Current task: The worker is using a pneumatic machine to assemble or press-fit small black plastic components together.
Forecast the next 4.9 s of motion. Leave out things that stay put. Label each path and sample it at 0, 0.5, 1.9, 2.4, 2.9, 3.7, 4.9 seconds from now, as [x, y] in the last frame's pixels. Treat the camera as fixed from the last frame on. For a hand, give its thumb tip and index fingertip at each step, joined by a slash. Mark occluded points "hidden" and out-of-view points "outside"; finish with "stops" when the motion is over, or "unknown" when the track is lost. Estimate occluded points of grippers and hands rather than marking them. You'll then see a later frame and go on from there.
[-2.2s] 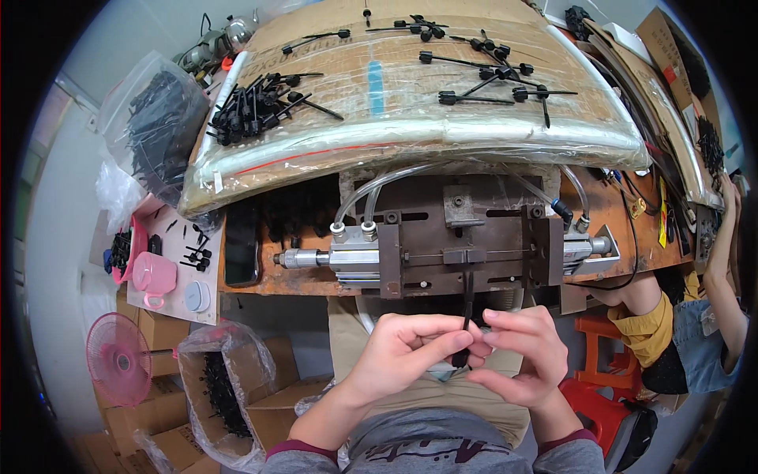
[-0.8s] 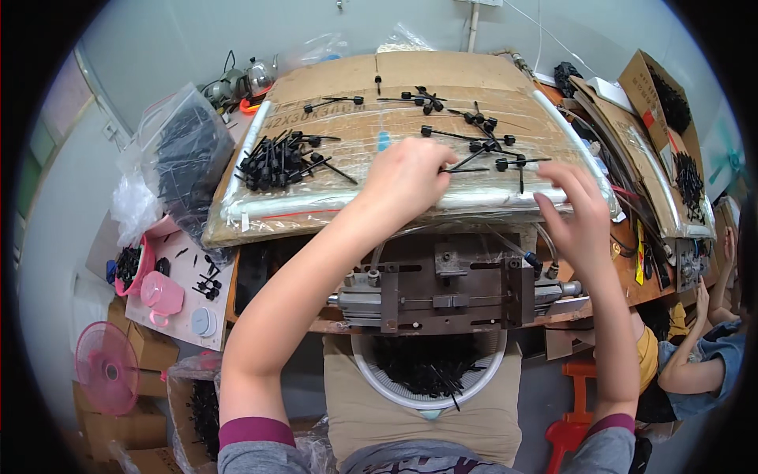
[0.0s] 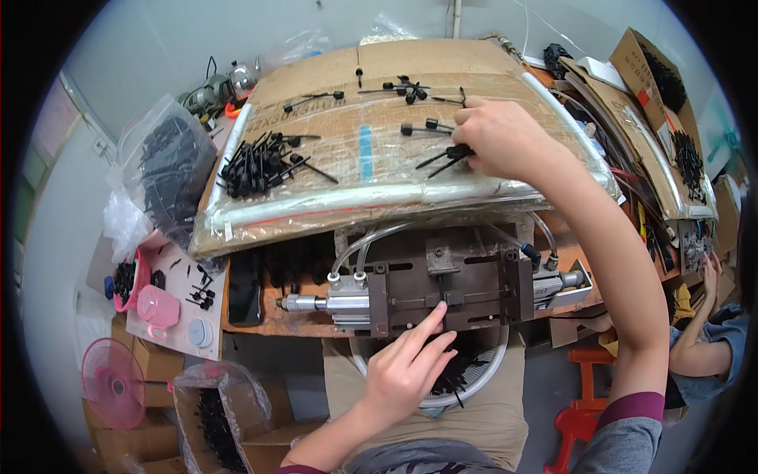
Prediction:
bunch of black plastic wands: [459, 149] [503, 106] [530, 310] [604, 296] [634, 297] [579, 310] [469, 380]
left hand: [448, 355]/[447, 337] [449, 345]/[447, 330] [459, 379]/[465, 345] [441, 376]/[440, 358] [439, 363]/[437, 348] [445, 351]/[445, 336] [469, 387]/[463, 357]
right hand: [477, 154]/[466, 143] [486, 121]/[494, 119] [539, 294]/[516, 299] [597, 288]/[590, 282] [633, 290]/[628, 281] [578, 306]/[573, 298] [463, 373]/[467, 351]

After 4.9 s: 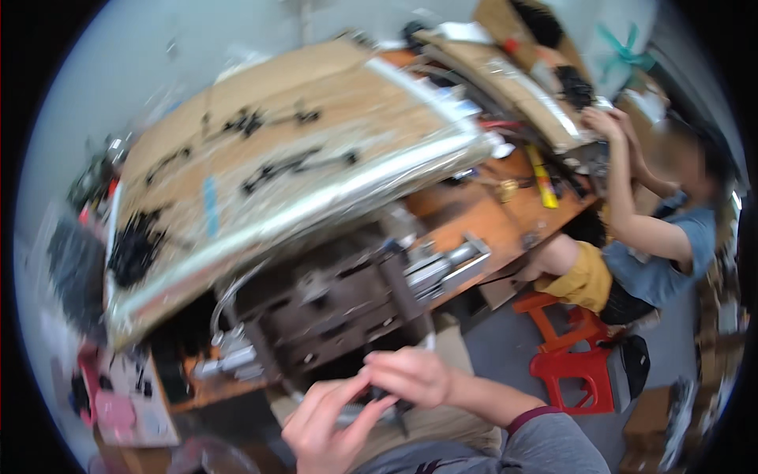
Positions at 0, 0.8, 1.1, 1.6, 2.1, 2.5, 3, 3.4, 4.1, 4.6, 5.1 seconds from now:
bunch of black plastic wands: [388, 391] [395, 356] [398, 356] [402, 353] [394, 347] [403, 354] [414, 365] [398, 375] [386, 355] [385, 360] [417, 379]
left hand: [387, 399]/[365, 376] [342, 378]/[331, 365] [351, 368]/[342, 359] [354, 362]/[346, 350] [389, 394]/[383, 380] [363, 384]/[352, 363] [357, 366]/[348, 350] [389, 403]/[374, 385] [382, 421]/[381, 408] [360, 416]/[363, 404] [352, 374]/[346, 361]
right hand: [380, 386]/[371, 366] [369, 370]/[368, 358] [371, 375]/[372, 367] [383, 360]/[384, 361] [374, 350]/[376, 361] [390, 336]/[387, 359] [395, 356]/[402, 364] [373, 374]/[370, 354] [374, 356]/[347, 357] [363, 368]/[346, 363] [414, 353]/[385, 369]

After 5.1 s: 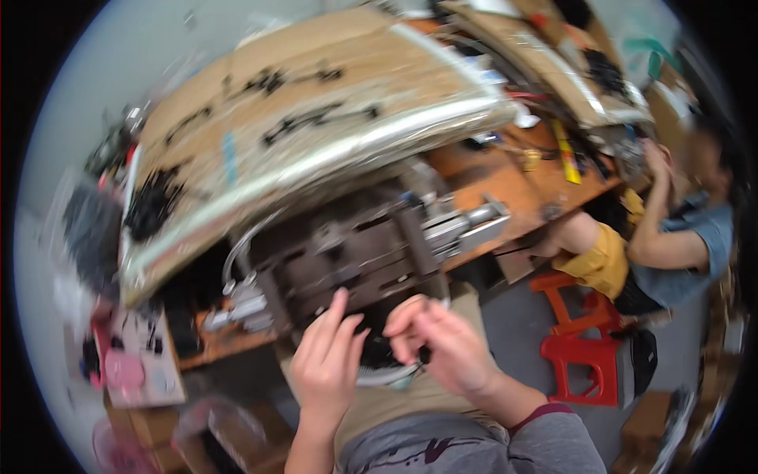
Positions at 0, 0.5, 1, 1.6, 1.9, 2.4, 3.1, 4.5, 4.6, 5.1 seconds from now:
bunch of black plastic wands: [423, 340] [424, 315] [395, 305] [349, 279] [348, 278] hidden hidden hidden hidden hidden
small bunch of black plastic wands: [315, 118] [315, 118] [315, 118] [298, 122] [302, 126] [377, 179] [386, 262] [419, 300] stops
left hand: [359, 335]/[352, 320] [364, 323]/[357, 307] [384, 357]/[378, 325] [365, 326]/[359, 310] [365, 323]/[359, 308] [358, 329]/[311, 286] [366, 376]/[364, 352] [391, 395]/[393, 372] [389, 396]/[393, 372] [389, 392]/[391, 366]
right hand: [421, 312]/[391, 328] [431, 298]/[401, 325] [392, 297]/[386, 310] [330, 107]/[300, 100] [324, 113]/[304, 107] [357, 195]/[347, 191] [370, 283]/[362, 284] [405, 295]/[390, 303] [401, 302]/[387, 313] [399, 307]/[389, 315]

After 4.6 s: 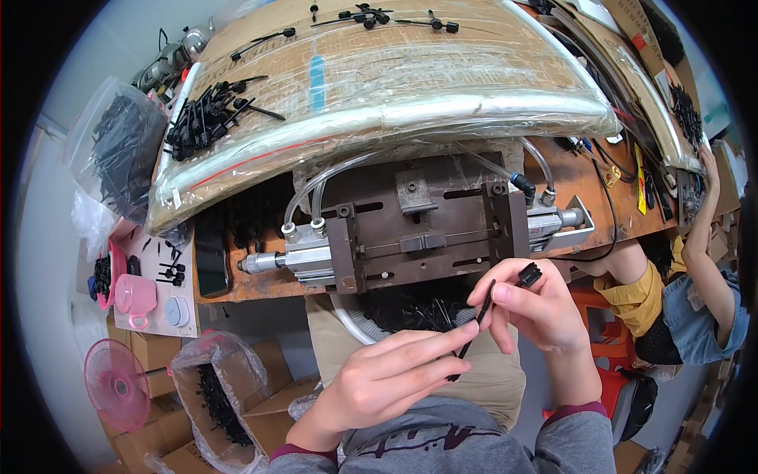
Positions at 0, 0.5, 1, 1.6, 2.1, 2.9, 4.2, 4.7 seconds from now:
small bunch of black plastic wands: [509, 290] [507, 293] [530, 267] [427, 255] [425, 248] hidden hidden hidden
left hand: [447, 385]/[464, 361] [444, 379]/[460, 354] [427, 307]/[429, 288] [405, 329]/[398, 314] [409, 344]/[395, 323] [415, 362]/[407, 348] [354, 390]/[340, 378] [253, 355]/[220, 350]
right hand: [494, 288]/[473, 295] [487, 292]/[472, 298] [562, 273]/[510, 245] [440, 307]/[436, 287] [441, 299]/[436, 283] outside [145, 129]/[146, 102] [138, 18]/outside

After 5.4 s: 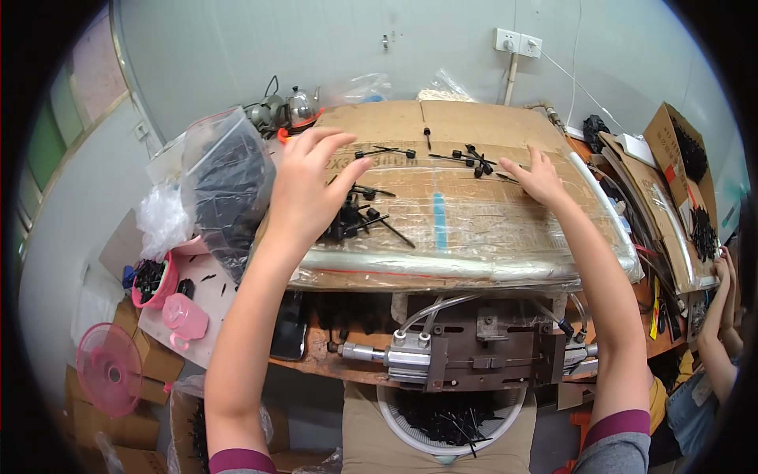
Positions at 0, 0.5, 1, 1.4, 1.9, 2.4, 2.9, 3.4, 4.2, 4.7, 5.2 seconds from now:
cluster of black plastic wands: [474, 161] [463, 162] [502, 210] [506, 223] [493, 217] stops
black plastic applicator wand: [428, 136] [428, 136] [428, 136] [450, 137] [495, 140] [464, 366] [487, 367] [486, 363] [492, 378] hidden hidden
black plastic applicator wand: [398, 150] [408, 147] [467, 196] [458, 198] stops
black plastic applicator wand: hidden hidden hidden hidden hidden hidden [518, 225] [528, 195] [517, 400] [504, 411] [482, 400]
black plastic applicator wand: hidden hidden hidden hidden hidden hidden hidden hidden [548, 363] [529, 377] [521, 376]
left hand: [360, 167]/[347, 132] [383, 158]/[404, 142] [443, 175]/[442, 173] [428, 148]/[426, 143] [468, 159]/[472, 152] [467, 401]/[476, 366] [480, 410]/[484, 395] [481, 399]/[484, 387] [486, 438]/[498, 414] [475, 450]/[487, 436] [468, 437]/[474, 426]
right hand: [500, 167]/[529, 147] [451, 181]/[454, 153] [502, 235]/[492, 209] [507, 251]/[501, 216] [526, 203]/[533, 185] [516, 244]/[513, 228] [527, 241]/[531, 225] [553, 214]/[548, 197] [531, 378]/[523, 377] [518, 384]/[503, 389] [517, 381]/[501, 376]

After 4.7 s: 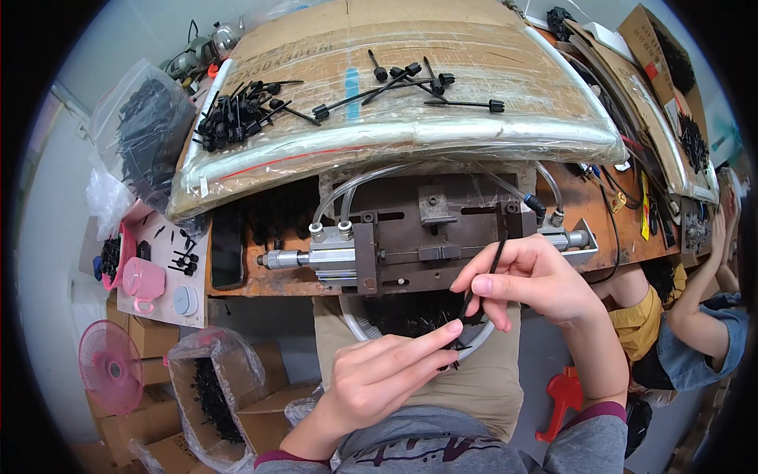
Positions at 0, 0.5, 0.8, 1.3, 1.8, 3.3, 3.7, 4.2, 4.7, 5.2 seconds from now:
black plastic applicator wand: [464, 318] [436, 303] [413, 315] [399, 399] [393, 422] [397, 425] [398, 423] hidden hidden hidden
black plastic applicator wand: [491, 270] [482, 269] [468, 286] [451, 303] [452, 320] [458, 335] [458, 336] [441, 268] [441, 255] [439, 263]
left hand: [436, 371]/[446, 352] [426, 353]/[428, 338] [418, 359]/[407, 330] [444, 366]/[448, 344] [435, 375]/[442, 356] [437, 385]/[445, 368] [438, 385]/[444, 369] [436, 319]/[438, 304] [439, 305]/[440, 288] [456, 342]/[463, 313]
right hand: [476, 280]/[460, 287] [475, 275]/[454, 269] [463, 302]/[451, 300] [445, 315]/[442, 319] [466, 294]/[449, 293] [479, 294]/[461, 292] [475, 304]/[459, 303] [487, 313]/[485, 305] [471, 341]/[481, 317] [497, 309]/[494, 299]

